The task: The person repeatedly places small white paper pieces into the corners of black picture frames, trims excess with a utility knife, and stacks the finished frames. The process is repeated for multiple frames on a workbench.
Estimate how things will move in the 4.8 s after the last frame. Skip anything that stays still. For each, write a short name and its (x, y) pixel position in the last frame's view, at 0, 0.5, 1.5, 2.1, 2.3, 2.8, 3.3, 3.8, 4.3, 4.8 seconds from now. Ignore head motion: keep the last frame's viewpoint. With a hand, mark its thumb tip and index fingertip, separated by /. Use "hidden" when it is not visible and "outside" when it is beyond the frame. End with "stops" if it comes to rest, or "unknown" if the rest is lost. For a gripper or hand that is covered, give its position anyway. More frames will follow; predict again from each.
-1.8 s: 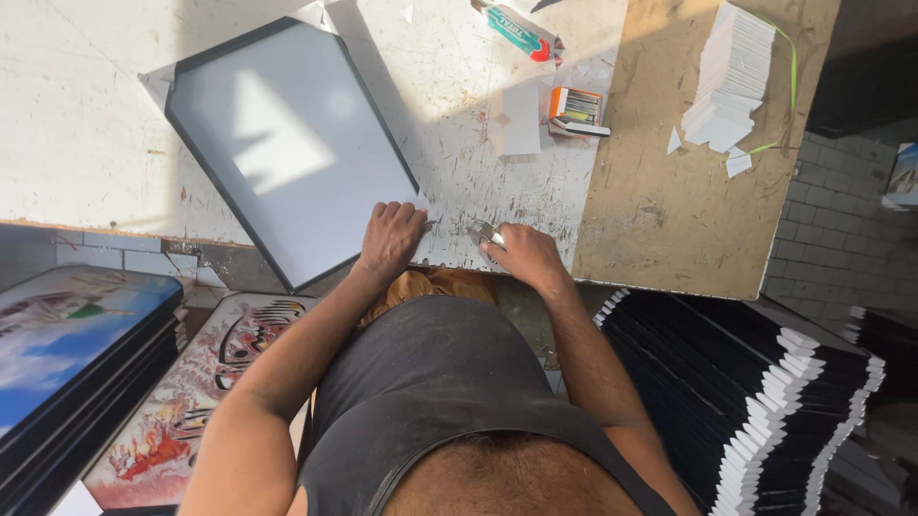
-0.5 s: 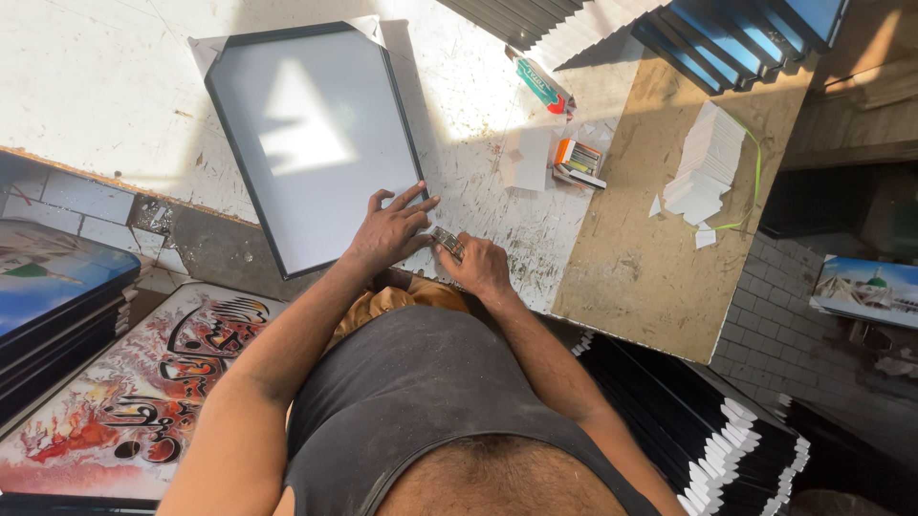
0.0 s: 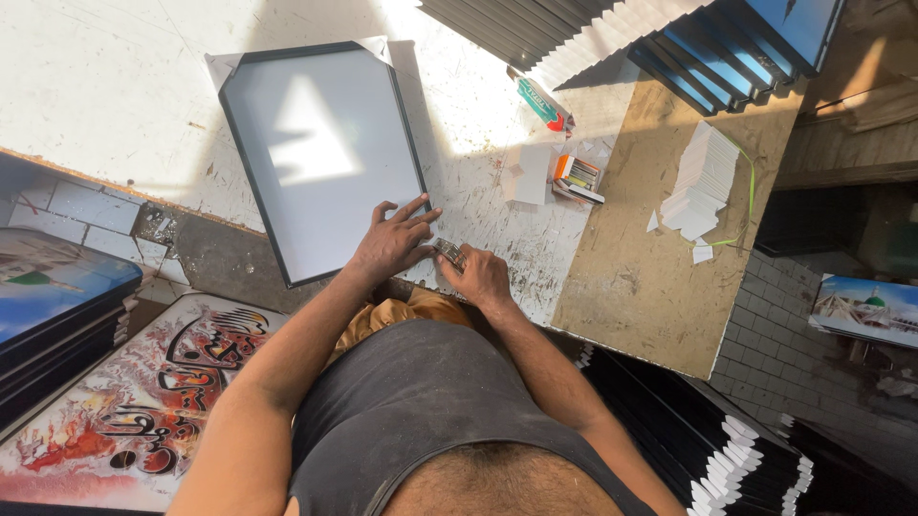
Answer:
black picture frame with Kaaba and clock tower print: (324, 161) (317, 153) (379, 241) (394, 223) (393, 226) (400, 254) (409, 247) (333, 188) (319, 185) (319, 189)
small metal stapler: (450, 254) (496, 276) (516, 294) (516, 294) (516, 294) (506, 287) (501, 283) (497, 281) (481, 271) (460, 262)
white paper corner piece: hidden hidden (563, 153) (503, 245) (505, 252) (494, 283) (498, 297) (469, 237) hidden hidden
left hand: (435, 255)/(422, 246) (308, 277)/(306, 270) (409, 276)/(408, 221) (481, 266)/(465, 196) (484, 267)/(465, 218) (477, 314)/(469, 271) (484, 315)/(505, 263) (463, 257)/(457, 239) (443, 259)/(435, 248) (445, 266)/(432, 253)
right hand: (442, 259)/(460, 263) (469, 286)/(498, 282) (580, 165)/(577, 163) (529, 261)/(557, 240) (527, 267)/(555, 245) (511, 294)/(521, 267) (499, 246)/(486, 269) (481, 287)/(508, 268) (469, 279)/(492, 281) (453, 273)/(475, 274)

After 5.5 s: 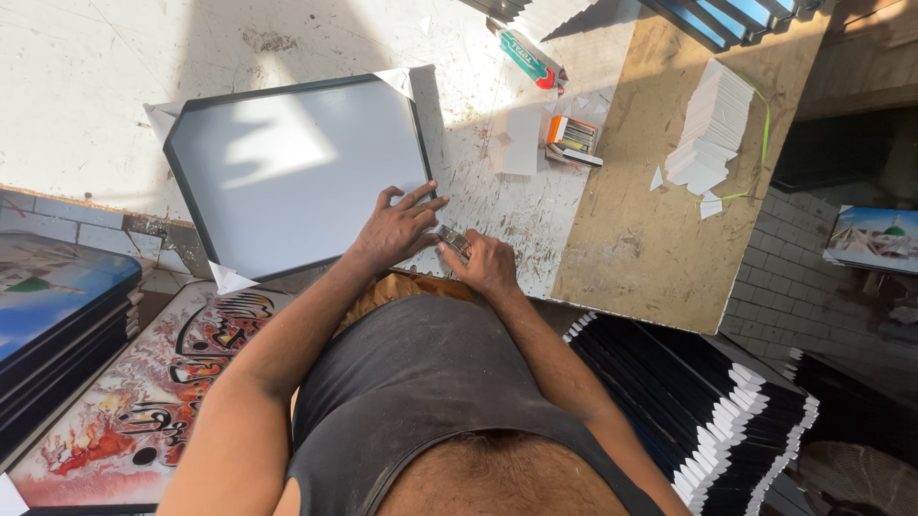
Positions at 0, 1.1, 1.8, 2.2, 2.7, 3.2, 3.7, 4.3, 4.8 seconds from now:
black picture frame with Kaaba and clock tower print: (301, 178) (289, 175) outside outside outside outside outside stops
small metal stapler: (455, 239) (491, 235) stops
white paper corner piece: hidden (384, 193) outside outside outside outside outside outside hidden
left hand: (438, 247)/(426, 234) (296, 207)/(283, 160) outside outside outside outside (354, 109)/(326, 49) (345, 157)/(321, 113) (369, 239)/(336, 205)
right hand: (442, 248)/(465, 251) (404, 242)/(422, 206) outside outside outside outside outside (650, 57)/(613, 58) outside

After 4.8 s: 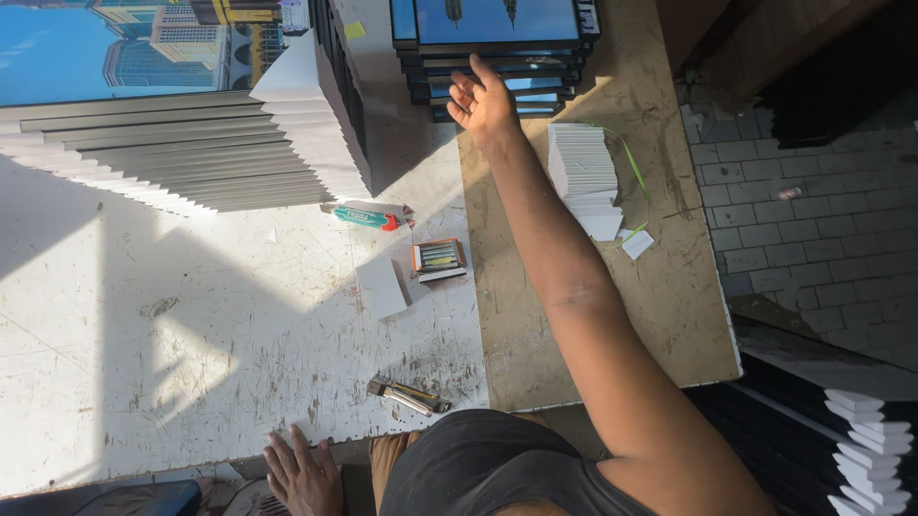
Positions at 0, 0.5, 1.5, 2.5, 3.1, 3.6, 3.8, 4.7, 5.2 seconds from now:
black picture frame with green-domed mosque print: (498, 19) (505, 12) (521, 294) outside outside outside outside outside outside
white paper corner piece: hidden hidden hidden hidden (349, 308) (106, 511) outside outside outside
left hand: (326, 442)/(289, 427) (362, 478)/(339, 478) (238, 361)/(238, 330) outside outside outside outside outside outside
right hand: (470, 42)/(467, 50) outside/(471, 15) (631, 357)/(626, 323) (379, 333)/(376, 314) (361, 323)/(371, 323) outside/(148, 500) outside/(129, 509) outside (222, 437)/(248, 435)

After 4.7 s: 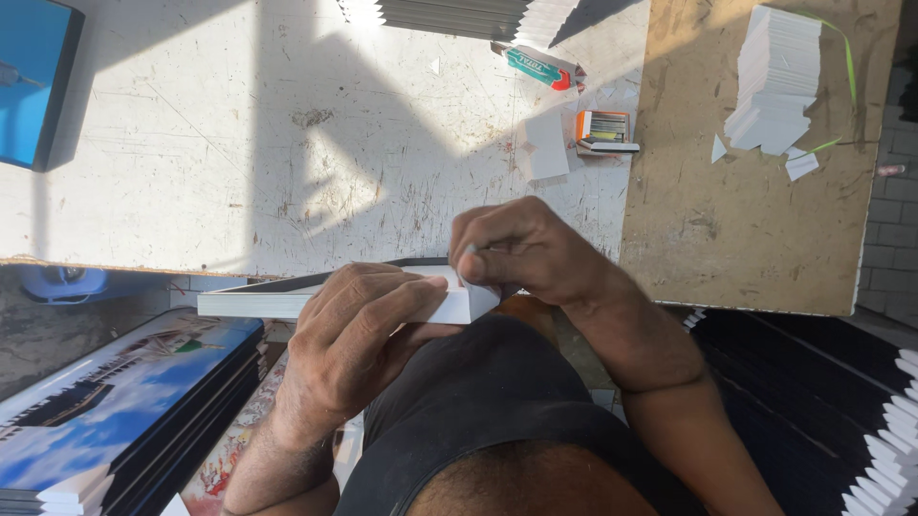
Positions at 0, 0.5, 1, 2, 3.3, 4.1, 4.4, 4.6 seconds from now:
black picture frame with green-domed mosque print: (359, 290) (376, 245) (343, 202) (349, 197) (339, 196) (328, 281) (325, 275) (349, 277)
small metal stapler: hidden hidden (541, 254) (480, 257) (495, 290) stops
white paper corner piece: (462, 298) (397, 231) (462, 251) hidden (476, 227) (504, 264) hidden hidden
white paper corner piece: hidden hidden hidden hidden hidden (553, 134) (467, 258) (457, 273)
left hand: (453, 326)/(434, 282) (379, 251)/(374, 218) (468, 267)/(458, 259) (480, 263)/(468, 255) (342, 318)/(339, 307) (400, 301)/(365, 249) (448, 319)/(397, 240) (445, 300)/(396, 244)
right hand: (464, 272)/(455, 280) (510, 208)/(508, 221) (534, 272)/(558, 261) (491, 271)/(519, 264) (562, 193)/(567, 167) (596, 162)/(596, 153) (521, 264)/(539, 237) (497, 269)/(510, 245)

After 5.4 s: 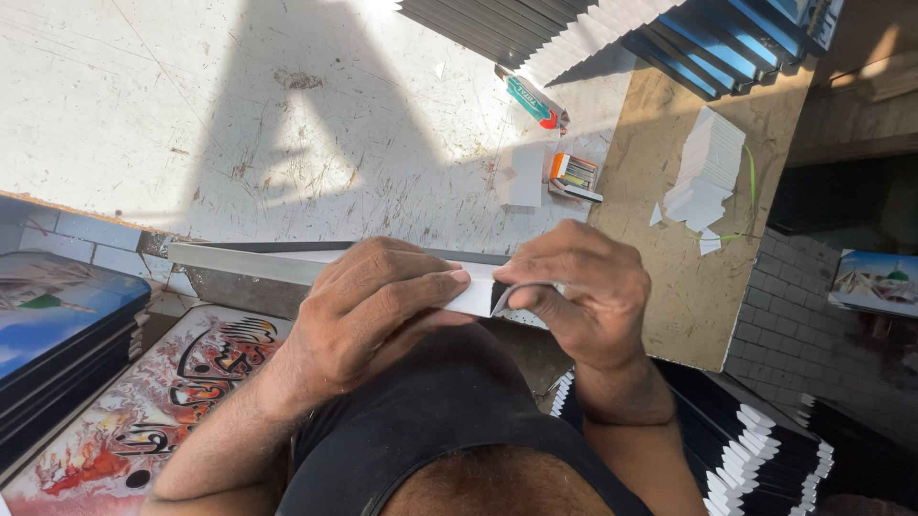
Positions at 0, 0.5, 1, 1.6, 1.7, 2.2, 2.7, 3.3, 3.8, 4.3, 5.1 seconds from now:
black picture frame with green-domed mosque print: (373, 264) (370, 257) (313, 199) (294, 198) (294, 200) (293, 198) (290, 200) (286, 195) (322, 196) (275, 267) (296, 260)
small metal stapler: hidden hidden (482, 273) (467, 268) (459, 264) (458, 257) (453, 257) (482, 278) (492, 292) (492, 292) hidden
white paper corner piece: hidden hidden (419, 104) (395, 105) (394, 106) (395, 105) (392, 107) (386, 107) hidden hidden hidden
white paper corner piece: (480, 291) (488, 290) (455, 241) hidden hidden hidden (428, 244) (423, 244) (501, 126) hidden hidden
white paper corner piece: hidden hidden hidden hidden hidden hidden hidden hidden hidden (528, 173) (423, 263)
left hand: (467, 328)/(459, 281) (465, 312)/(480, 254) (451, 258)/(441, 242) (436, 262)/(427, 250) (436, 264)/(426, 253) (438, 263)/(426, 255) (425, 268)/(420, 245) (221, 294)/(231, 295) (252, 310)/(223, 307) (330, 303)/(307, 253) (388, 290)/(346, 245)
right hand: (503, 296)/(505, 275) (488, 238)/(481, 264) (467, 284)/(492, 270) (455, 280)/(481, 280) (449, 277)/(475, 276) (440, 269)/(471, 276) (441, 265)/(465, 271) (465, 280)/(492, 289) (519, 210)/(527, 197) (553, 184)/(553, 180) (445, 268)/(462, 239)

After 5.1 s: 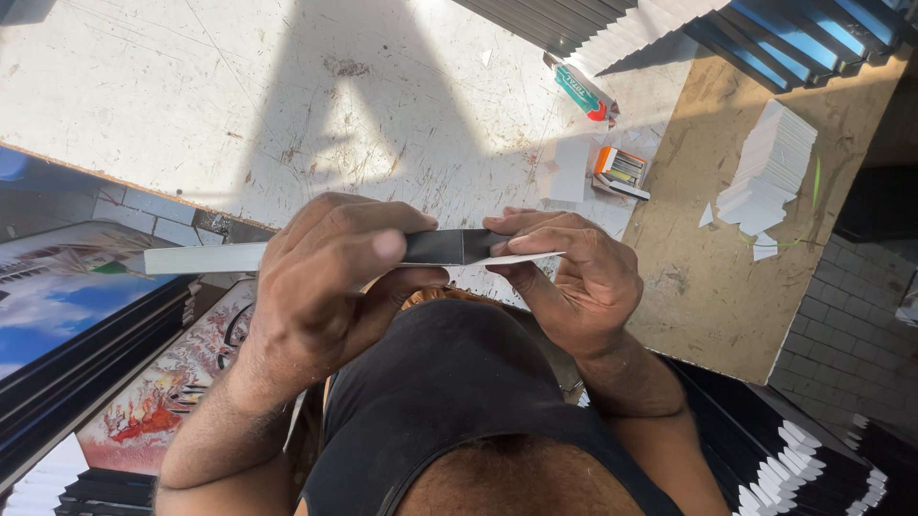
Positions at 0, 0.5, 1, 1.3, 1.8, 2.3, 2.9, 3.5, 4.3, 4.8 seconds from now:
black picture frame with green-domed mosque print: (359, 254) (365, 259) (373, 288) (377, 295) (394, 217) (362, 187) (362, 189) (361, 189) (366, 181) (386, 198)
small metal stapler: hidden hidden hidden hidden (510, 274) (527, 278) (507, 270) (504, 271) (531, 278) (552, 293)
white paper corner piece: hidden hidden hidden hidden (331, 155) (253, 133) (257, 133) (258, 136) (255, 131) (271, 132)
white paper corner piece: hidden hidden hidden hidden (468, 109) (403, 79) hidden hidden (401, 72) (418, 82)
white paper corner piece: (480, 262) (463, 263) (486, 310) (477, 307) (492, 253) (475, 245) hidden hidden (477, 249) (519, 234)
left hand: (446, 288)/(414, 243) (453, 301)/(437, 264) (476, 338)/(467, 284) (466, 339)/(465, 294) (491, 276)/(475, 254) (478, 263)/(470, 254) (484, 269)/(472, 260) (483, 269)/(472, 260) (421, 301)/(399, 286) (375, 328)/(364, 314)
right hand: (499, 266)/(519, 239) (501, 283)/(517, 247) (484, 274)/(474, 293) (464, 252)/(471, 284) (495, 289)/(518, 269) (521, 289)/(541, 285) (495, 278)/(519, 277) (490, 275)/(515, 279) (514, 286)/(538, 282) (550, 205)/(566, 185)

